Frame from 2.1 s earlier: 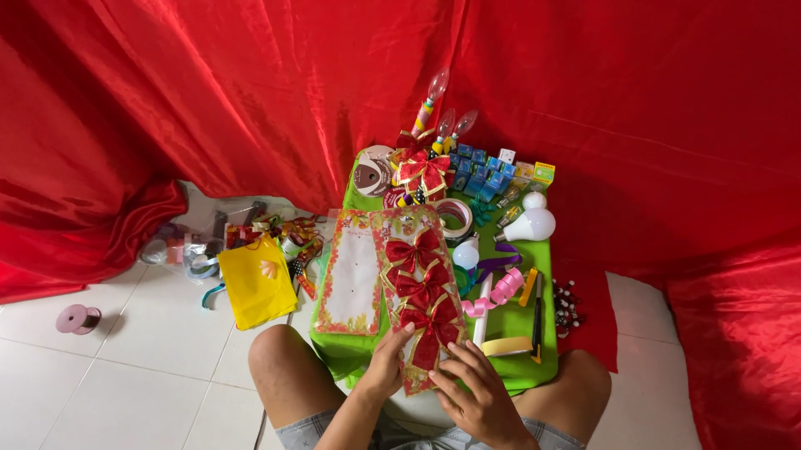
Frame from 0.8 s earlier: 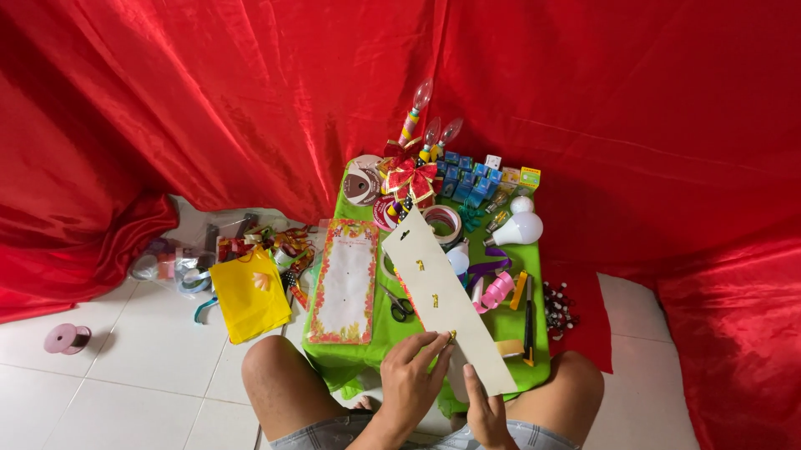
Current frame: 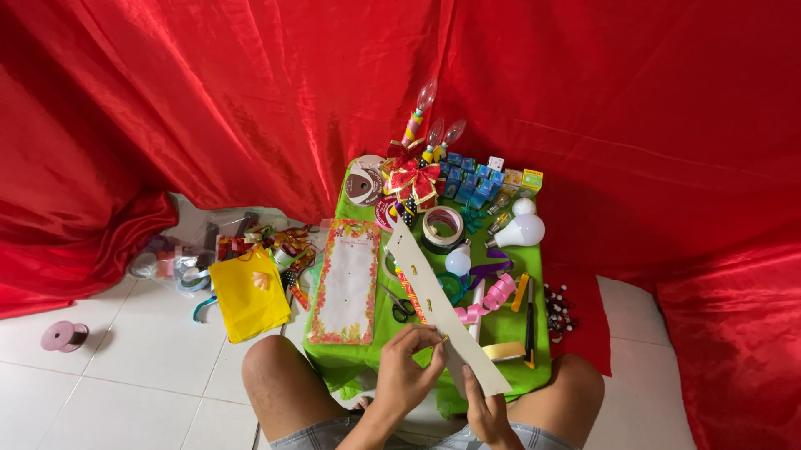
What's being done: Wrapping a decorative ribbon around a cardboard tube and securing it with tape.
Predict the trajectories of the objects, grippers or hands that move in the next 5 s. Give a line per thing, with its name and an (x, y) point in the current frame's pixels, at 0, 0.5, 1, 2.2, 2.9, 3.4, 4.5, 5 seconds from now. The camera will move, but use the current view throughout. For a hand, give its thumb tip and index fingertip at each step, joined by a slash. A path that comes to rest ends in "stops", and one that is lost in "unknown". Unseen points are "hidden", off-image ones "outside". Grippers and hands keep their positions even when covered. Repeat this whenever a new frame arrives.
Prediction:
floral-bordered card of red bows: (443, 307) (422, 308) (420, 305) (456, 296) (478, 310) (480, 315) (421, 318) (433, 322)
red bow with gold trim: hidden (436, 334) (433, 336) (453, 347) hidden hidden (427, 357) (432, 355)
left hand: (443, 351)/(441, 345) (415, 351)/(431, 328) (403, 340)/(419, 325) (443, 371)/(447, 348) (450, 359)/(448, 352) (452, 362)/(452, 357) (401, 359)/(414, 336) (417, 377)/(427, 348)
right hand: (467, 375)/(461, 356) (447, 375)/(439, 341) (426, 398)/(441, 340) (439, 374)/(447, 329) (472, 382)/(470, 349) (483, 384)/(480, 346) (435, 372)/(431, 351) (431, 373)/(434, 361)

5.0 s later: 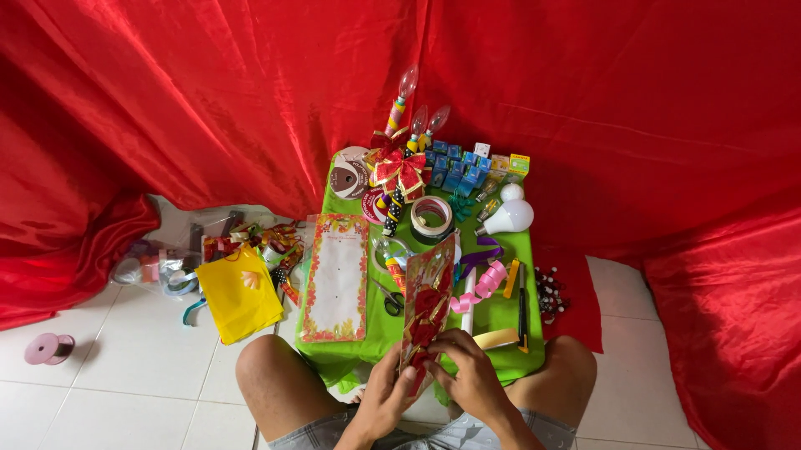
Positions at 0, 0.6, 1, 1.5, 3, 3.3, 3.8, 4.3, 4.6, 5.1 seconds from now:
floral-bordered card of red bows: (425, 315) (417, 318) (419, 314) (420, 308) (423, 314) (398, 303) (339, 307) (332, 289) (335, 275) (330, 274)
red bow with gold trim: (425, 349) (426, 345) (427, 345) (433, 337) (428, 343) (446, 366) (516, 302) (504, 299) (499, 300) (461, 328)
left hand: (412, 372)/(421, 342) (400, 354)/(414, 350) (412, 361)/(416, 345) (411, 367)/(419, 350) (407, 366)/(415, 338) (390, 357)/(391, 330) (340, 347)/(334, 326) (316, 317)/(306, 295) (316, 298)/(306, 277) (380, 345)/(372, 319)
right hand: (425, 366)/(429, 354) (432, 363)/(432, 349) (433, 361)/(433, 348) (443, 367)/(444, 352) (432, 379)/(432, 369) (445, 380)/(446, 367) (523, 310)/(527, 302) (516, 304)/(518, 294) (513, 307)/(515, 297) (472, 331)/(475, 318)

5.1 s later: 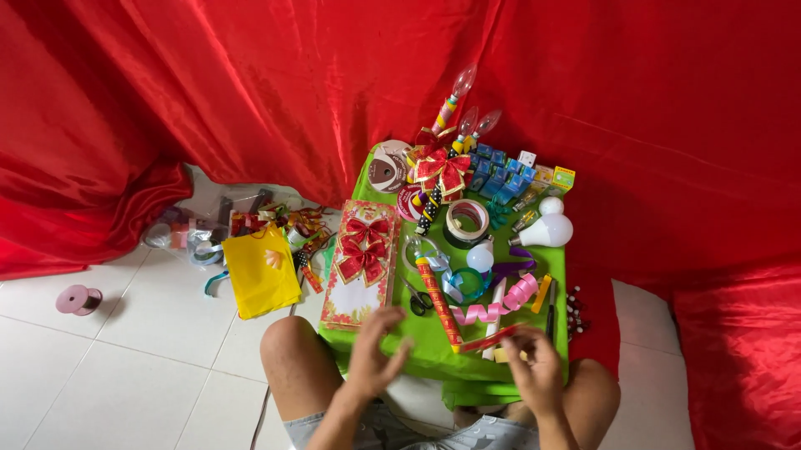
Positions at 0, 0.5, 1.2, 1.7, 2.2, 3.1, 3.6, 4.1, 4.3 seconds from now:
red bow with gold trim: (493, 339) (451, 375) (469, 377) (512, 346) (540, 337) (498, 358) (460, 344) (421, 309) (426, 311)
left hand: (412, 343)/(407, 316) (446, 384)/(442, 373) (456, 394)/(457, 376) (429, 317)/(425, 297) (442, 283)/(420, 268) (496, 371)/(500, 356) (449, 352)/(450, 339) (417, 306)/(415, 301) (420, 311)/(409, 287)
right hand: (504, 344)/(509, 331) (464, 387)/(471, 361) (473, 392)/(482, 378) (518, 363)/(528, 351) (539, 356)/(554, 345) (497, 378)/(508, 362) (472, 375)/(484, 341) (506, 361)/(515, 340) (526, 351)/(534, 333)

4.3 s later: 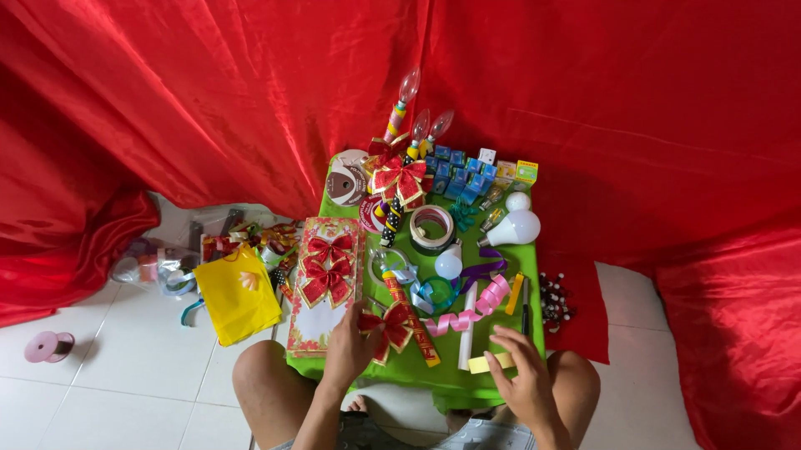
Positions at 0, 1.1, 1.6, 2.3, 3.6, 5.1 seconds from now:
roll of yellowish tape: (492, 363) (492, 366) (499, 353) (429, 350) (423, 352) (420, 357)
left hand: (379, 329)/(366, 305) outside/(440, 428) (426, 398)/(436, 377) (439, 380)/(437, 352) (429, 385)/(434, 364) (423, 390)/(428, 370)
right hand: (488, 358)/(494, 338) (505, 376)/(497, 354) (511, 358)/(519, 339) (434, 398)/(443, 374) (458, 360)/(452, 351) (457, 370)/(450, 353)

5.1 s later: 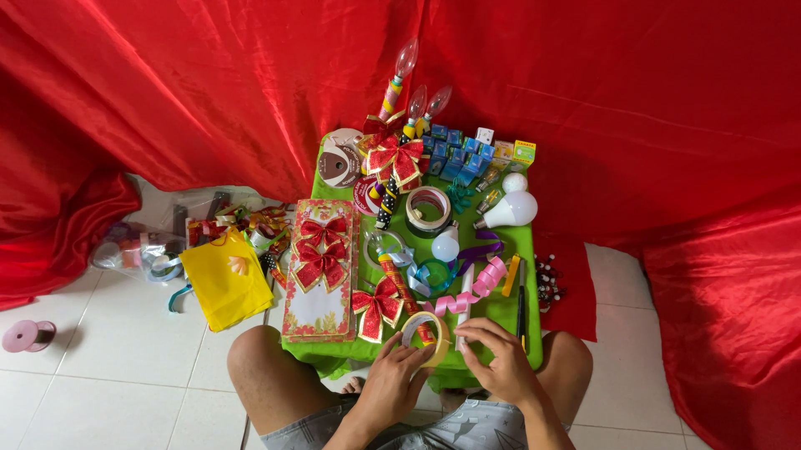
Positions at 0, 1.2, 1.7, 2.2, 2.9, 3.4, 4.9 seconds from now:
roll of yellowish tape: (424, 339) (420, 336) (426, 340) (430, 340) (460, 353) (466, 340) (434, 316)
black and yellow craft knife: (522, 314) (522, 314) (522, 314) (522, 314) (522, 314) (522, 314) (483, 370)
left hand: (429, 371)/(433, 351) (424, 368)/(427, 349) (426, 374)/(433, 357) (428, 372)/(437, 356) (449, 383)/(457, 364) (453, 356)/(449, 333) (421, 334)/(437, 320)
right hand: (463, 351)/(456, 334) (443, 353)/(445, 334) (450, 350)/(454, 346) (460, 346)/(454, 335) (473, 354)/(467, 328) (450, 355)/(473, 354) (493, 387)/(489, 367)

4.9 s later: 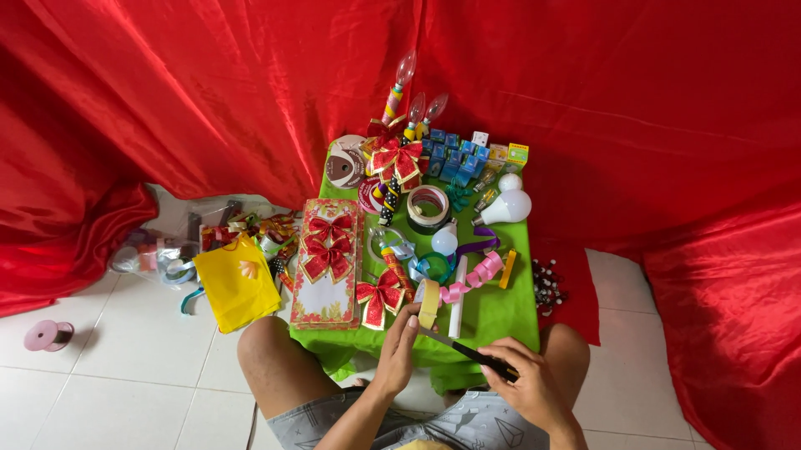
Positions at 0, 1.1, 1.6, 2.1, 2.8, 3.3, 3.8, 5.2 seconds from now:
roll of yellowish tape: (428, 304) (422, 301) (424, 303) (420, 307) (435, 315) (437, 316) (483, 323) (492, 315)
black and yellow craft knife: (476, 356) (467, 351) (465, 349) (517, 304) (511, 314) stops
left hand: (415, 320)/(431, 308) (420, 322)/(423, 313) (426, 325)/(428, 324) (422, 326)/(426, 315) (446, 334)/(442, 319) (448, 337)/(443, 321) (486, 350)/(487, 338) (394, 316)/(384, 297)
right hand: (484, 371)/(481, 352) (469, 365)/(467, 344) (465, 361)/(463, 341) (513, 321)/(520, 310) (468, 345)/(462, 334) (457, 343)/(454, 339) (534, 319)/(528, 311) (516, 311)/(511, 299)

